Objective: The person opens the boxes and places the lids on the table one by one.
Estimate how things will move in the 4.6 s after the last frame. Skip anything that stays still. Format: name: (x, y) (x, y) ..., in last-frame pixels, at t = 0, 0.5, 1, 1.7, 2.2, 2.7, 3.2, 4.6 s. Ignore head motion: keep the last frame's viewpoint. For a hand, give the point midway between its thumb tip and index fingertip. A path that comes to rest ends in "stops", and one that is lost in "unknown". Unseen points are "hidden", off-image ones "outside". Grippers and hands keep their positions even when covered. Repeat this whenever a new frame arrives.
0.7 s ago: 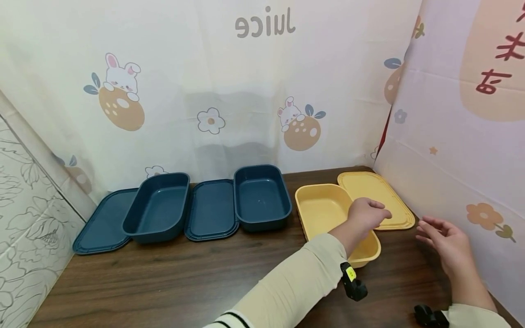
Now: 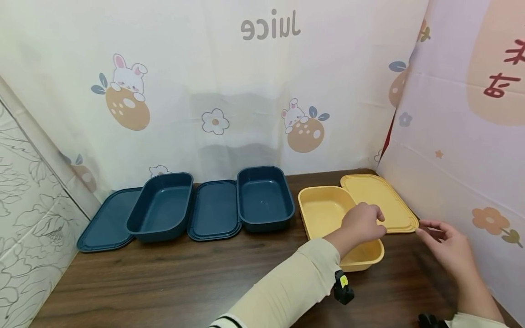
left hand: (394, 228) (387, 232) (383, 233) (379, 240) (375, 243) (366, 244) (346, 234) (320, 233)
right hand: (429, 229) (424, 234) (415, 235) (412, 235) (410, 236) (406, 236) (398, 239) (387, 242)

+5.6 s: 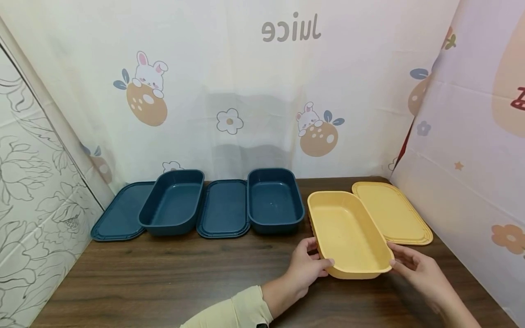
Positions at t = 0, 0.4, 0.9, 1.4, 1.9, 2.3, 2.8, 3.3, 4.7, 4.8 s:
yellow plastic box: (349, 234) (348, 232) (345, 228) (342, 223) (339, 216) (337, 211) (335, 207) stops
left hand: (337, 251) (336, 250) (334, 245) (332, 241) (329, 236) (327, 230) (326, 225) (325, 222) (328, 239) (331, 245)
right hand: (398, 255) (396, 252) (393, 248) (389, 241) (385, 233) (382, 227) (378, 221) (377, 218) (391, 226) (393, 228)

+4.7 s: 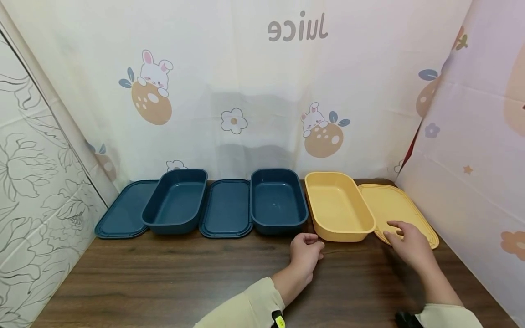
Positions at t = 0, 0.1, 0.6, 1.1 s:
left hand: (331, 241) (334, 247) (340, 264) (333, 265)

